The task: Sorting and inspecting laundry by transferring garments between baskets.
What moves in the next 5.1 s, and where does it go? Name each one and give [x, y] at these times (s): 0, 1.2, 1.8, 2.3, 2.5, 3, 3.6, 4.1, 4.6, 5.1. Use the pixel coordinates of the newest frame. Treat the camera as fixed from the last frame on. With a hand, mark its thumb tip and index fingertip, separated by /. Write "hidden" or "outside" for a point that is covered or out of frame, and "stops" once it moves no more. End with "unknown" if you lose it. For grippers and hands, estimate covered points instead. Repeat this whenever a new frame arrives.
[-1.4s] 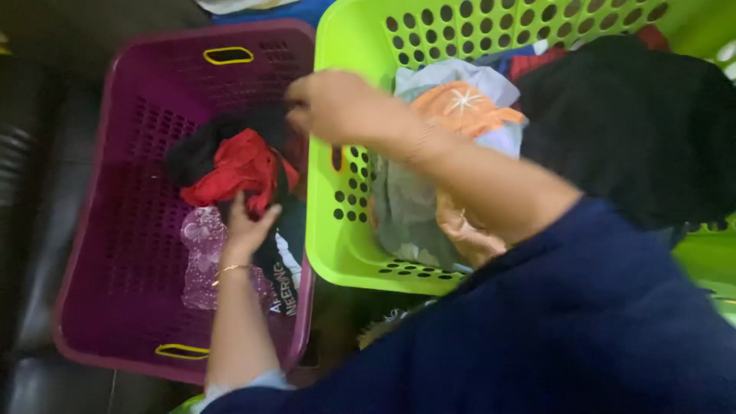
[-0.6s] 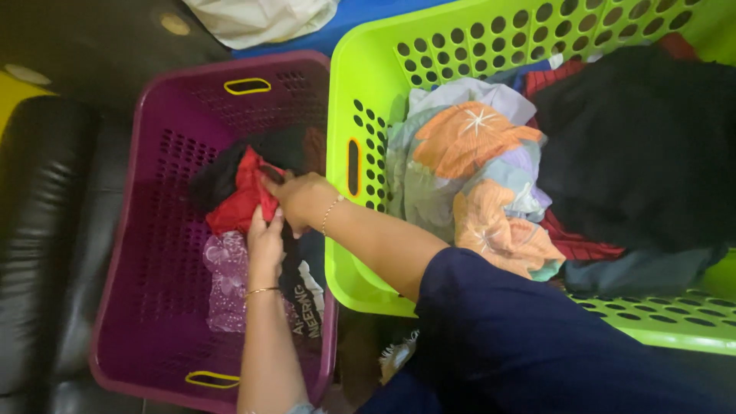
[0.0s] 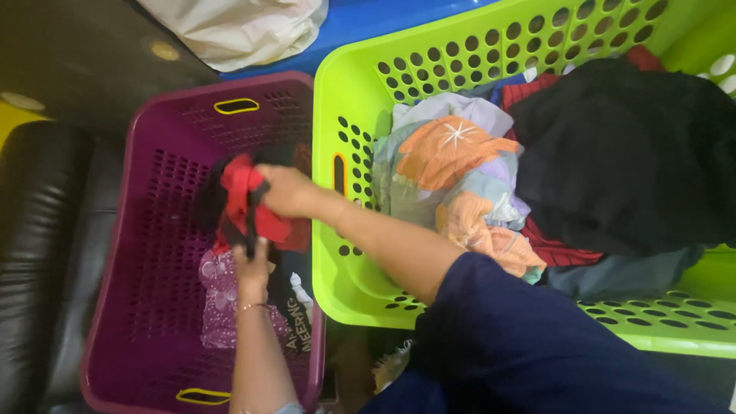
red and black shorts: [253, 207] [547, 115] [536, 105] [533, 121] [529, 119] [532, 118] [534, 118] [523, 120] [534, 99] [533, 102]
left hand: [261, 233]/[245, 235] [518, 121]/[511, 90] [550, 149]/[530, 96] [519, 103]/[531, 112] [517, 102]/[531, 111] [508, 120]/[507, 111] [504, 109]/[508, 108] [485, 94]/[492, 99] [464, 81]/[466, 82] [475, 87]/[473, 81]
right hand: [263, 196]/[250, 187] [642, 44]/[640, 9] [563, 96]/[560, 99] [577, 110]/[578, 103] [575, 96]/[573, 102] [580, 75]/[583, 88] [578, 76]/[580, 79] [555, 82]/[565, 51] [496, 130]/[505, 118] [469, 175]/[474, 153]

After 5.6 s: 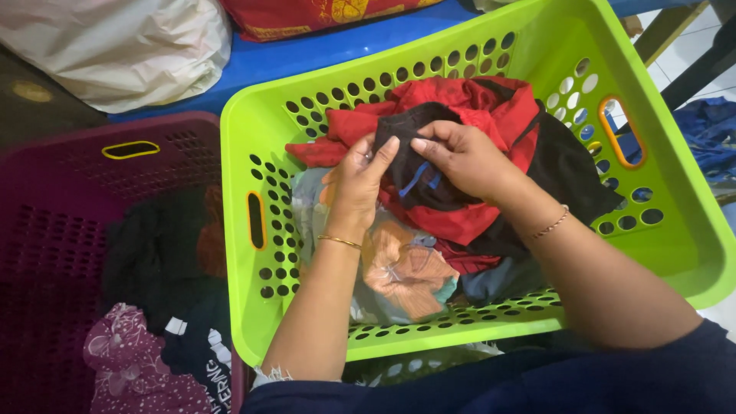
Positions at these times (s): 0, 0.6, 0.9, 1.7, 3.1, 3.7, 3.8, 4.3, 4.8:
left hand: [397, 138]/[394, 128] [355, 122]/[358, 123] [358, 123]/[362, 129] [406, 156]/[385, 130] [421, 169]/[416, 160] [415, 143]/[424, 140] [392, 141]/[399, 140] [379, 139]/[366, 116] [398, 145]/[384, 130]
right hand: [417, 146]/[411, 142] [424, 150]/[427, 141] [436, 138]/[438, 130] [414, 155]/[415, 138] [436, 144]/[424, 126] [421, 154]/[423, 133] [417, 161]/[415, 138] [421, 173]/[433, 177] [435, 169]/[453, 143]

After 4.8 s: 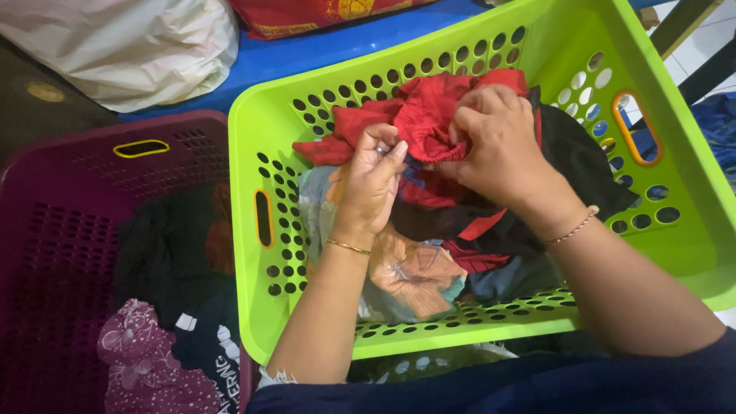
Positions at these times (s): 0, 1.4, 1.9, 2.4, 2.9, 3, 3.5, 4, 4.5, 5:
red and black shorts: [431, 144] [448, 148] [435, 144] [437, 149] [436, 150] [439, 149] [431, 145] [438, 145] [446, 122] [452, 146]
left hand: [405, 145]/[391, 131] [437, 179]/[430, 170] [429, 162]/[425, 158] [369, 133]/[373, 140] [383, 145]/[383, 140] [382, 152]/[381, 143] [448, 189]/[405, 115] [437, 190]/[440, 176] [402, 165]/[402, 158] [298, 130]/[299, 127]
right hand: [442, 169]/[462, 143] [518, 83]/[494, 65] [455, 146]/[442, 124] [492, 130]/[475, 75] [466, 125]/[472, 117] [482, 95]/[482, 93] [444, 118]/[448, 109] [507, 121]/[488, 62] [507, 79]/[515, 66] [433, 199]/[460, 181]

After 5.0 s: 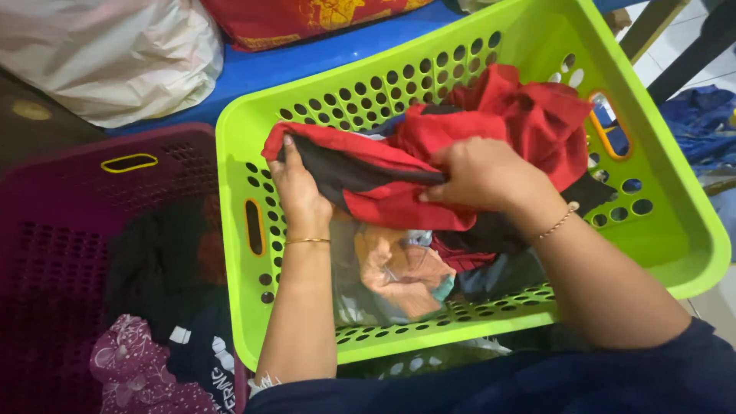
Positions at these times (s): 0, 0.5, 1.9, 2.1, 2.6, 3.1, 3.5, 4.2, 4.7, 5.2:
red and black shorts: [437, 149] [435, 152] [431, 137] [424, 147] [402, 155] [405, 157] [421, 143] [417, 153] stops
left hand: [287, 139]/[288, 136] [302, 142]/[291, 138] [409, 181]/[412, 150] [379, 165]/[385, 151] [341, 143]/[359, 142] [376, 153]/[376, 166] [400, 168]/[376, 125] [361, 141]/[364, 141] [369, 145]/[353, 117] [332, 134]/[339, 133]
right hand: [421, 201]/[447, 183] [476, 104]/[462, 106] [411, 177]/[410, 159] [432, 167]/[420, 132] [427, 162]/[432, 100] [430, 107]/[425, 90] [399, 180]/[401, 167] [395, 164]/[399, 157] [396, 163]/[395, 158] [400, 165]/[403, 158]

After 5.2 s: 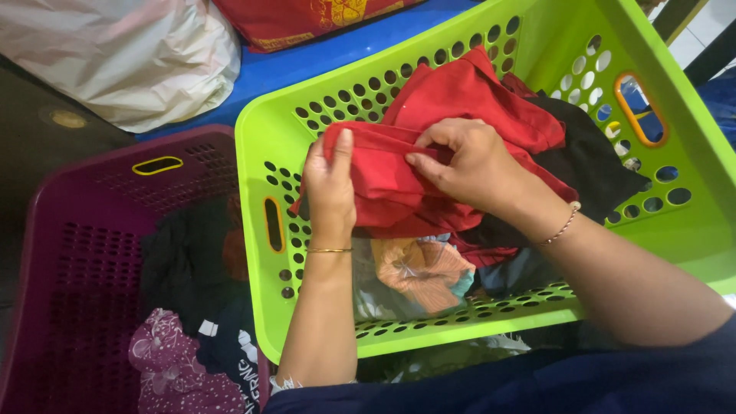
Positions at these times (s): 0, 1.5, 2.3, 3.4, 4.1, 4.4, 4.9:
red and black shorts: [428, 147] [399, 150] [433, 138] [425, 157] [417, 159] stops
left hand: [343, 129]/[350, 128] [267, 142]/[274, 132] [412, 178]/[419, 160] [405, 170]/[393, 116] [392, 147]/[382, 145] [360, 146]/[350, 146] [337, 143]/[335, 138]
right hand: [412, 158]/[416, 150] [492, 83]/[482, 80] [407, 157]/[405, 122] [444, 120]/[437, 110] [423, 165]/[411, 149] [473, 141]/[467, 124] [535, 85]/[524, 76]

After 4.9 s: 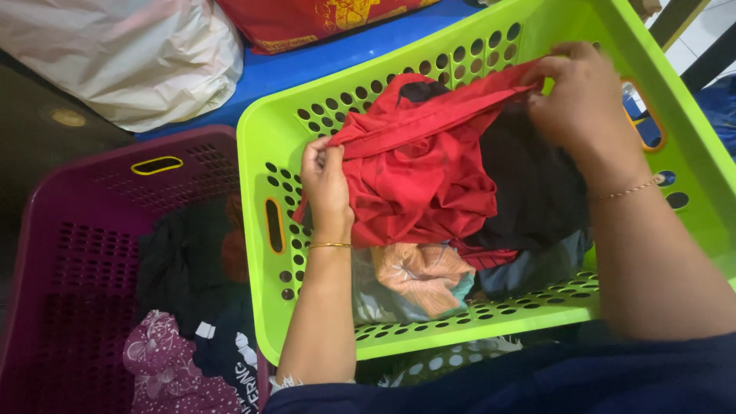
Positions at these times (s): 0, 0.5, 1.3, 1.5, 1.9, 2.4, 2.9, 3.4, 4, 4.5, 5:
red and black shorts: [414, 163] [418, 161] [434, 166] [426, 160] [416, 161] [410, 164] [420, 160] [444, 153] [442, 178] [439, 184] [439, 173]
left hand: [338, 146]/[337, 142] [330, 136]/[333, 134] [375, 169]/[372, 159] [344, 154]/[342, 151] [329, 149]/[328, 132] [305, 140]/[322, 145] [411, 162]/[415, 157] [404, 171]/[362, 132] [412, 185]/[405, 195] [385, 184]/[381, 191] [343, 138]/[315, 125]
right hand: [534, 92]/[523, 83] [538, 42]/[524, 36] [595, 40]/[586, 11] [575, 53]/[549, 34] [543, 71]/[519, 52] [517, 85]/[508, 63] [429, 184]/[402, 136] [550, 94]/[530, 57] [454, 174]/[449, 164] [423, 148]/[461, 78] [558, 68]/[557, 69]

